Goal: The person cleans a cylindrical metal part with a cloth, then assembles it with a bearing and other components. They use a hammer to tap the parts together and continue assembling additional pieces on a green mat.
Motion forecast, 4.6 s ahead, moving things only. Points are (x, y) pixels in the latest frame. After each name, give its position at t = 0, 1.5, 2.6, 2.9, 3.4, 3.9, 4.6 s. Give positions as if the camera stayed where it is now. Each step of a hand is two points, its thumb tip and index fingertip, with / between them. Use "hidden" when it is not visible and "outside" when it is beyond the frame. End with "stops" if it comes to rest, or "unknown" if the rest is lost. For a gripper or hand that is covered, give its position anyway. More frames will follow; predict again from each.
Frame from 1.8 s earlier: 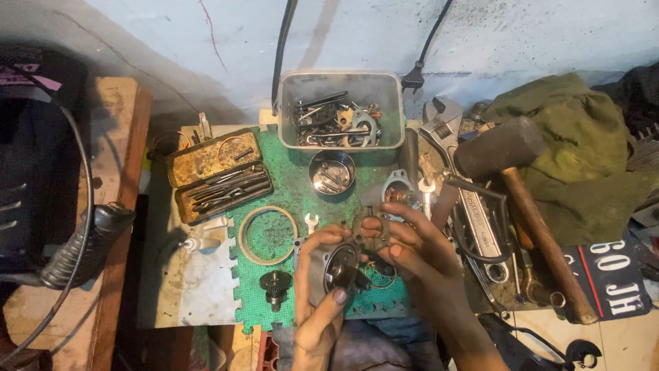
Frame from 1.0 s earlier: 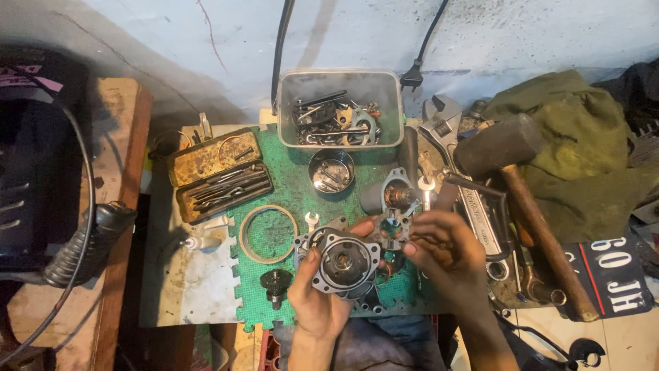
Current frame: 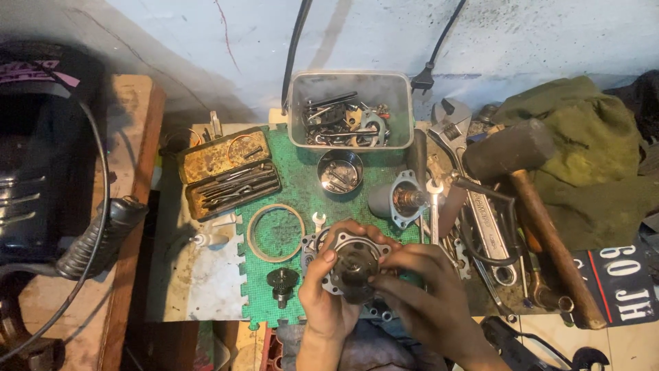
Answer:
silver aluminium housing: (355, 264) (339, 271) (342, 269) (353, 276) (358, 267) (352, 260) (360, 253)
dark round brush plate: (355, 270) hidden (397, 275) (354, 284) (360, 267) (356, 260) (365, 253)
left hand: (329, 250)/(363, 231) (308, 285)/(325, 240) (275, 261)/(332, 225) (317, 262)/(351, 229) (330, 255)/(366, 226) (328, 263)/(362, 222) (333, 267)/(352, 216)
right hand: (377, 299)/(375, 279) (376, 300)/(401, 276) (413, 299)/(409, 292) (405, 333)/(377, 296) (387, 300)/(381, 277) (376, 293)/(378, 271) (381, 289)/(382, 265)

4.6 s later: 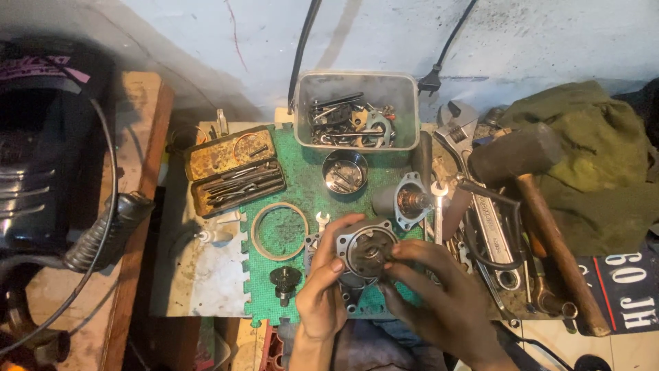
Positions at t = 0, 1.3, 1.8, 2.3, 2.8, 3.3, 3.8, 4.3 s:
silver aluminium housing: (366, 253) (358, 255) (354, 254) (352, 253) (345, 251) (363, 254) (361, 258) (357, 246)
dark round brush plate: (371, 253) (362, 257) (357, 254) (358, 255) (350, 251) (366, 253) (368, 258) (360, 245)
left hand: (339, 266)/(358, 216) (338, 294)/(328, 231) (346, 270)/(333, 222) (331, 266)/(331, 221) (332, 264)/(324, 218) (341, 259)/(350, 220) (338, 267)/(355, 221) (355, 280)/(332, 231)
right hand: (386, 289)/(388, 265) (355, 298)/(358, 279) (386, 304)/(363, 279) (376, 284)/(385, 264) (380, 270)/(389, 247) (385, 275)/(383, 247) (389, 278)/(379, 250) (377, 278)/(393, 256)

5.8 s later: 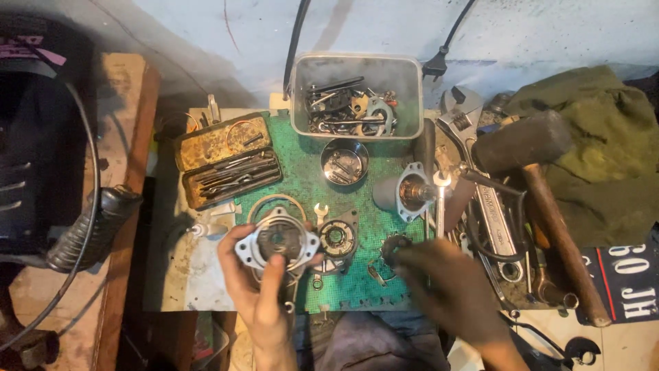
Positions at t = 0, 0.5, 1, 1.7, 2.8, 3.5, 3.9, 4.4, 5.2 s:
silver aluminium housing: (278, 242) (328, 246) (336, 258) (336, 258) (339, 263) (329, 260) (338, 272) (327, 264) (328, 277)
dark round brush plate: (279, 241) (330, 244) (338, 257) (342, 259) (351, 265) (340, 266) (349, 276) (332, 266) (335, 280)
small brass terminal: (376, 274) hidden hidden (404, 271) (376, 263) (365, 264) (367, 264) (369, 264) (359, 279)
left hand: (290, 256)/(262, 222) (331, 263)/(306, 223) (342, 267)/(314, 226) (355, 256)/(320, 232) (359, 260)/(326, 239) (348, 260)/(314, 240) (358, 267)/(321, 245) (346, 266)/(302, 237) (350, 282)/(297, 254)
right hand: (401, 272)/(398, 253) (387, 283)/(388, 267) (402, 295)/(381, 267) (413, 283)/(420, 266) (376, 288)/(384, 275) (371, 290)/(373, 273) (383, 293)/(393, 280) (375, 284)/(386, 276) (377, 346)/(369, 299)

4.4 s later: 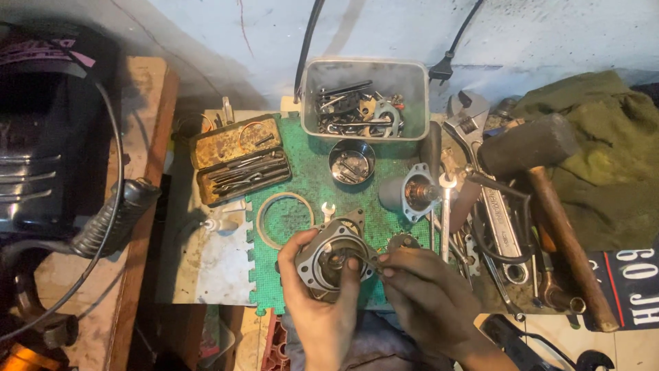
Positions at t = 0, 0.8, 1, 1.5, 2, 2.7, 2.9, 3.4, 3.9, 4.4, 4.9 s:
silver aluminium housing: (335, 261) (336, 273) (336, 274) (337, 292) (349, 285) (353, 279) (355, 280) (359, 288) (360, 294) (334, 294) (356, 263)
dark round brush plate: (340, 263) (342, 276) (344, 279) (343, 301) (354, 292) (353, 281) (354, 282) (357, 291) (353, 295) hidden hidden
small brass terminal: (375, 261) (365, 274) (363, 271) (365, 301) hidden hidden hidden hidden hidden (349, 284) hidden
left hand: (354, 263)/(312, 234) (356, 279)/(307, 250) (357, 279)/(309, 250) (353, 296)/(308, 276) (366, 289)/(324, 263) (364, 272)/(336, 242) (365, 275)/(339, 247) (370, 282)/(341, 259) (352, 289)/(341, 257) (316, 290)/(334, 251) (337, 256)/(351, 235)
right hand: (381, 281)/(391, 272) (381, 339)/(375, 293) (373, 326)/(375, 286) (372, 320)/(373, 304) (373, 292)/(368, 243) (377, 254)/(363, 252) (378, 255)/(368, 248) (385, 263)/(383, 250) (380, 274)/(389, 263) (364, 294)/(360, 274) (369, 257)/(375, 243)

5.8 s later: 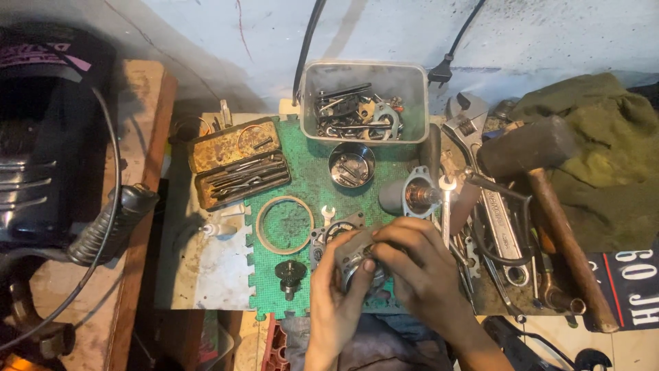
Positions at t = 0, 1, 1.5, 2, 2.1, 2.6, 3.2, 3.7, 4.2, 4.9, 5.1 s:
silver aluminium housing: (359, 262) (283, 264) (283, 266) (264, 267) (265, 266) (296, 260) (326, 275) (320, 263) (305, 266) (317, 265) (336, 266)
small brass terminal: hidden hidden hidden hidden hidden (309, 252) (346, 272) (327, 252) (329, 253) (331, 255) (355, 260)
grey cylindrical motor body with armature: (409, 195) (404, 209) (412, 188) stops
metal end cover with bearing: (339, 233) (339, 233) (339, 233) (339, 233) (332, 244) (368, 272) (392, 285) (374, 281) (383, 261) (371, 270) (373, 280)
left hand: (370, 264)/(361, 234) (281, 261)/(280, 232) (262, 261)/(272, 232) (217, 272)/(250, 234) (218, 270)/(250, 230) (279, 281)/(274, 236) (330, 308)/(307, 258) (294, 278)/(302, 238) (264, 266)/(282, 234) (305, 285)/(296, 244) (337, 302)/(316, 252)
right hand: (386, 260)/(380, 245) (393, 230)/(408, 177) (401, 218)/(444, 158) (345, 291)/(349, 214) (339, 285)/(343, 210) (369, 311)/(399, 236) (389, 315)/(405, 214) (386, 297)/(391, 257) (450, 267)/(430, 243) (386, 303)/(399, 218) (378, 322)/(390, 244)

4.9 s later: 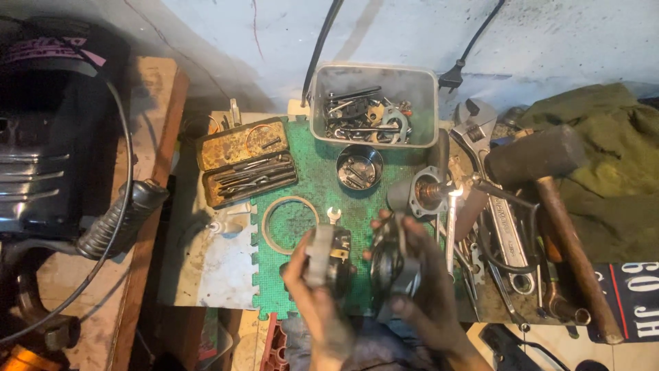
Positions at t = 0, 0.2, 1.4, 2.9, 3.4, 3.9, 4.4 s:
silver aluminium housing: (325, 263) (345, 264) (368, 279) (366, 284) (348, 267) (362, 281) (380, 289)
small brass terminal: (340, 254) (365, 259) hidden hidden hidden hidden hidden
metal end cover with bearing: (393, 266) (394, 276) (402, 282) (398, 286) (376, 287) (393, 299) (397, 321)
left hand: (314, 282)/(305, 241) (346, 300)/(326, 249) (378, 314)/(343, 267) (376, 317)/(360, 287) (359, 302)/(337, 252) (390, 316)/(349, 260) (385, 327)/(356, 272)
right hand: (396, 302)/(410, 218) (387, 321)/(402, 243) (390, 323)/(398, 253) (379, 328)/(390, 264) (359, 323)/(378, 242) (384, 327)/(392, 269) (405, 297)/(404, 254)

